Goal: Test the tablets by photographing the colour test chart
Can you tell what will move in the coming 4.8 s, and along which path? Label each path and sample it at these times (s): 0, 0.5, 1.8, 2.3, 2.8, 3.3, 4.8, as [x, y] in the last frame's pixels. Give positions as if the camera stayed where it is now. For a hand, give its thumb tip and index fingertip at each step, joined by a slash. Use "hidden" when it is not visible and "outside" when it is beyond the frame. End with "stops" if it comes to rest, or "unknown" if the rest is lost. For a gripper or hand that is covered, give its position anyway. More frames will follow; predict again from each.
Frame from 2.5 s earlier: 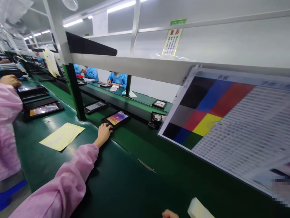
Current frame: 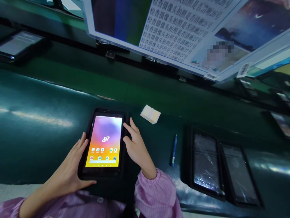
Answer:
black tablet: [105, 142] [104, 141] [104, 140] [104, 140] [105, 141] [110, 136] [101, 137]
black tablet: [19, 44] [19, 44] [19, 44] [19, 44] [19, 44] [65, 56] [77, 138]
left hand: [94, 173]/[85, 140] [95, 172]/[86, 139] [95, 172]/[86, 139] [95, 176]/[86, 140] [65, 80]/[52, 77] [51, 54]/[48, 54] [42, 101]/[45, 93]
right hand: [124, 135]/[123, 123] [121, 135]/[122, 121] [124, 133]/[122, 119] [116, 139]/[122, 118] [113, 154]/[126, 118] [117, 141]/[128, 117] [82, 133]/[88, 115]

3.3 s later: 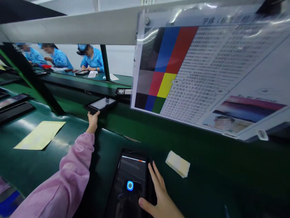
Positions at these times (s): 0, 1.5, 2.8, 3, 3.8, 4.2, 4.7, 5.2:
black tablet: [130, 187] [126, 187] [128, 179] stops
black tablet: [102, 104] [49, 159] [66, 147] [68, 146] [68, 146] [65, 146] stops
left hand: [99, 108]/[96, 108] [85, 140]/[87, 133] [81, 142]/[85, 143] stops
right hand: [138, 196]/[149, 164] [109, 177]/[114, 158] [103, 168]/[104, 152] [101, 173]/[102, 157] [95, 174]/[102, 158] [96, 174]/[102, 157] [99, 174]/[102, 159] [100, 173]/[103, 158]

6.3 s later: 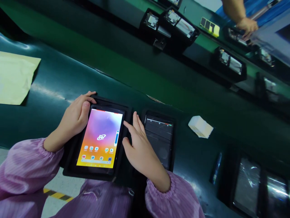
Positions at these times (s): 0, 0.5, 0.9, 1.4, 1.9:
left hand: [88, 101]/[95, 103] [87, 100]/[95, 103] [88, 102]/[94, 102] [73, 146]/[76, 126] unknown
right hand: [126, 137]/[123, 121] [124, 133]/[124, 116] [120, 137]/[123, 116] [109, 160]/[121, 123] [171, 163]/[180, 143]

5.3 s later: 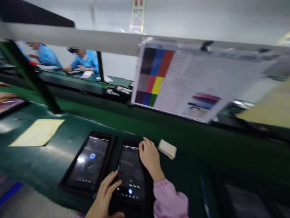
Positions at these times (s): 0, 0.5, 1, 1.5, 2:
black tablet: [130, 173] [136, 160] [143, 143] [161, 143] [161, 144]

